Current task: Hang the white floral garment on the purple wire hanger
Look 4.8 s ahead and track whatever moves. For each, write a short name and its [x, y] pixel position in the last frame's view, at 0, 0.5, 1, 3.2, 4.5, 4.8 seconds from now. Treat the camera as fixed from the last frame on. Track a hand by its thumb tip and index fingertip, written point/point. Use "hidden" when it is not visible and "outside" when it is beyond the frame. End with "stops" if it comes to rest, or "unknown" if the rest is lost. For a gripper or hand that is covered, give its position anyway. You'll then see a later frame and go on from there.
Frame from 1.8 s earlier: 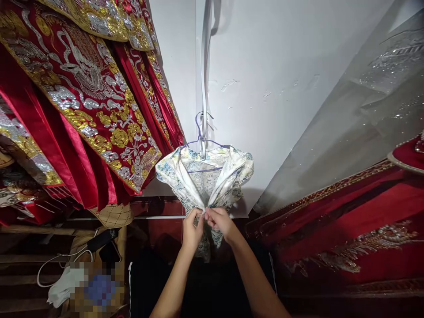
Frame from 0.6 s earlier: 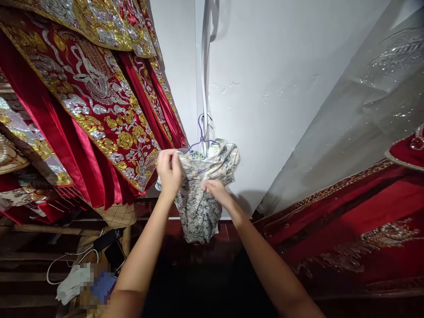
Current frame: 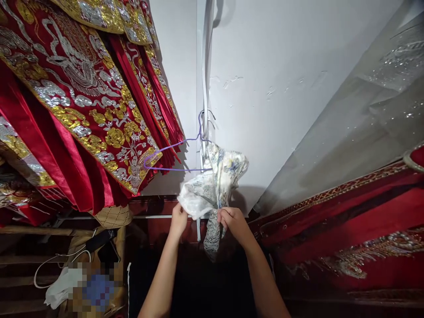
white floral garment: [213, 193] [208, 230] [208, 214] [215, 199] [207, 229] [237, 197]
purple wire hanger: [195, 152] [195, 152] [195, 152] [204, 148] [197, 201] [229, 150]
left hand: [191, 204]/[190, 202] [210, 207]/[213, 206] [193, 234]/[191, 237] [170, 155]/[170, 156] [204, 166]/[209, 176] [190, 170]/[191, 149]
right hand: [218, 211]/[219, 225] [217, 204]/[198, 213] [211, 175]/[210, 171] [271, 154]/[256, 154] [254, 193]/[257, 200] [292, 155]/[281, 161]

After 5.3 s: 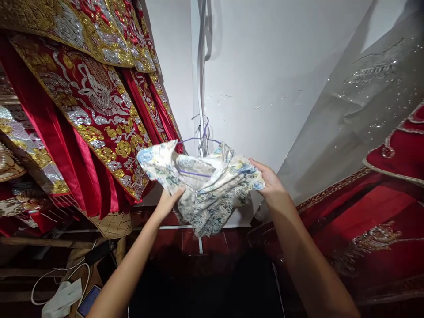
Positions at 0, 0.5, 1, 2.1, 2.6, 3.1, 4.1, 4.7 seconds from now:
white floral garment: [207, 185] [201, 205] [197, 202] [213, 197] [204, 192] [214, 203] [198, 226] [204, 212]
purple wire hanger: [201, 152] [203, 165] stops
left hand: [185, 189]/[179, 178] [188, 215]/[183, 204] [187, 220]/[183, 210] [203, 191]/[203, 179] [161, 163]/[164, 166] [195, 204]/[194, 208] [182, 219]/[188, 221] [172, 190]/[171, 194]
right hand: [246, 159]/[233, 165] [239, 199]/[249, 191] [199, 214]/[198, 228] [209, 166]/[208, 175] [204, 192]/[204, 201] [205, 213]/[208, 226] [209, 185]/[204, 183] [231, 190]/[233, 191]

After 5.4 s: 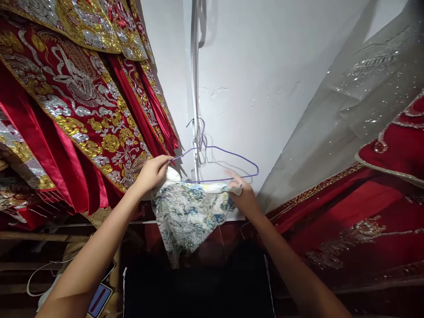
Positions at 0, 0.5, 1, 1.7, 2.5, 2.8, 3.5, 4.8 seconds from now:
white floral garment: [191, 210] [206, 205] [204, 198] [192, 251] [188, 214] [199, 196] [193, 189] [197, 190]
purple wire hanger: [209, 162] [196, 160] [196, 158] [182, 179] [171, 169] [179, 147] [189, 154] [189, 154]
left hand: [169, 163]/[175, 161] [161, 156]/[163, 151] [156, 166]/[159, 166] [191, 182]/[193, 174] [167, 148]/[168, 152] [175, 178]/[159, 169] [186, 202]/[186, 204] [199, 225]/[203, 226]
right hand: [226, 190]/[225, 173] [237, 172]/[234, 175] [253, 169]/[235, 171] [200, 274]/[189, 240] [228, 169]/[224, 181] [238, 138]/[229, 148] [219, 209]/[215, 210] [203, 215]/[204, 225]

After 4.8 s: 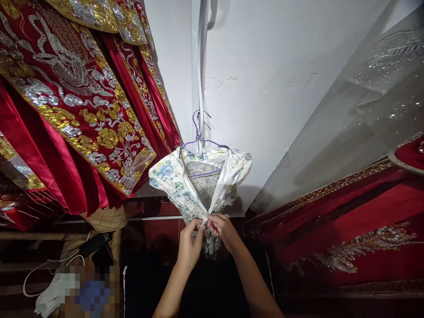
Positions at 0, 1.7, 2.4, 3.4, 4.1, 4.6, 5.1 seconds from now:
white floral garment: [201, 190] [210, 184] [208, 238] [198, 216] [196, 213] [210, 196] [213, 199]
purple wire hanger: [200, 152] [200, 152] [200, 152] [200, 152] [213, 157] [198, 149] [200, 150]
left hand: [204, 228]/[208, 228] [169, 194]/[171, 195] [204, 203]/[204, 202] [160, 200]/[165, 199] [171, 164]/[176, 156] [162, 156]/[165, 151] [164, 160]/[162, 148]
right hand: [209, 216]/[209, 227] [207, 207]/[208, 217] [198, 225]/[196, 216] [212, 187]/[209, 180] [214, 189]/[211, 178] [246, 165]/[246, 165] unknown

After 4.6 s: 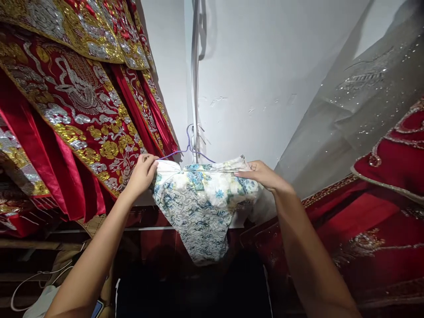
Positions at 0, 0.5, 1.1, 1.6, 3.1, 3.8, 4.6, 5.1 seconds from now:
white floral garment: [201, 203] [204, 206] [188, 221] [171, 264] [196, 202] [187, 195] [195, 197] [197, 198]
purple wire hanger: [189, 159] [191, 160] [161, 172] [179, 226] [193, 165] [191, 160] stops
left hand: [158, 165]/[161, 160] [159, 168]/[158, 158] [165, 167]/[166, 169] [203, 196]/[189, 213] [179, 184]/[175, 187] [187, 208]/[185, 212] [193, 228]/[192, 222] [201, 227]/[200, 232]

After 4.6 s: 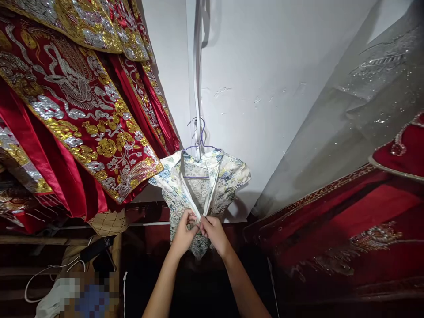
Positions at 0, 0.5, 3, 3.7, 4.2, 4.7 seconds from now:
white floral garment: [200, 193] [202, 193] [208, 216] [207, 220] [207, 221] [202, 216]
left hand: [199, 223]/[197, 218] [206, 222]/[205, 227] [199, 214]/[199, 217] [208, 199]/[206, 195] unknown
right hand: [199, 214]/[203, 230] [206, 203]/[207, 212] [219, 205]/[219, 206] [208, 201]/[199, 182] [212, 204]/[200, 187] [230, 187]/[221, 183]

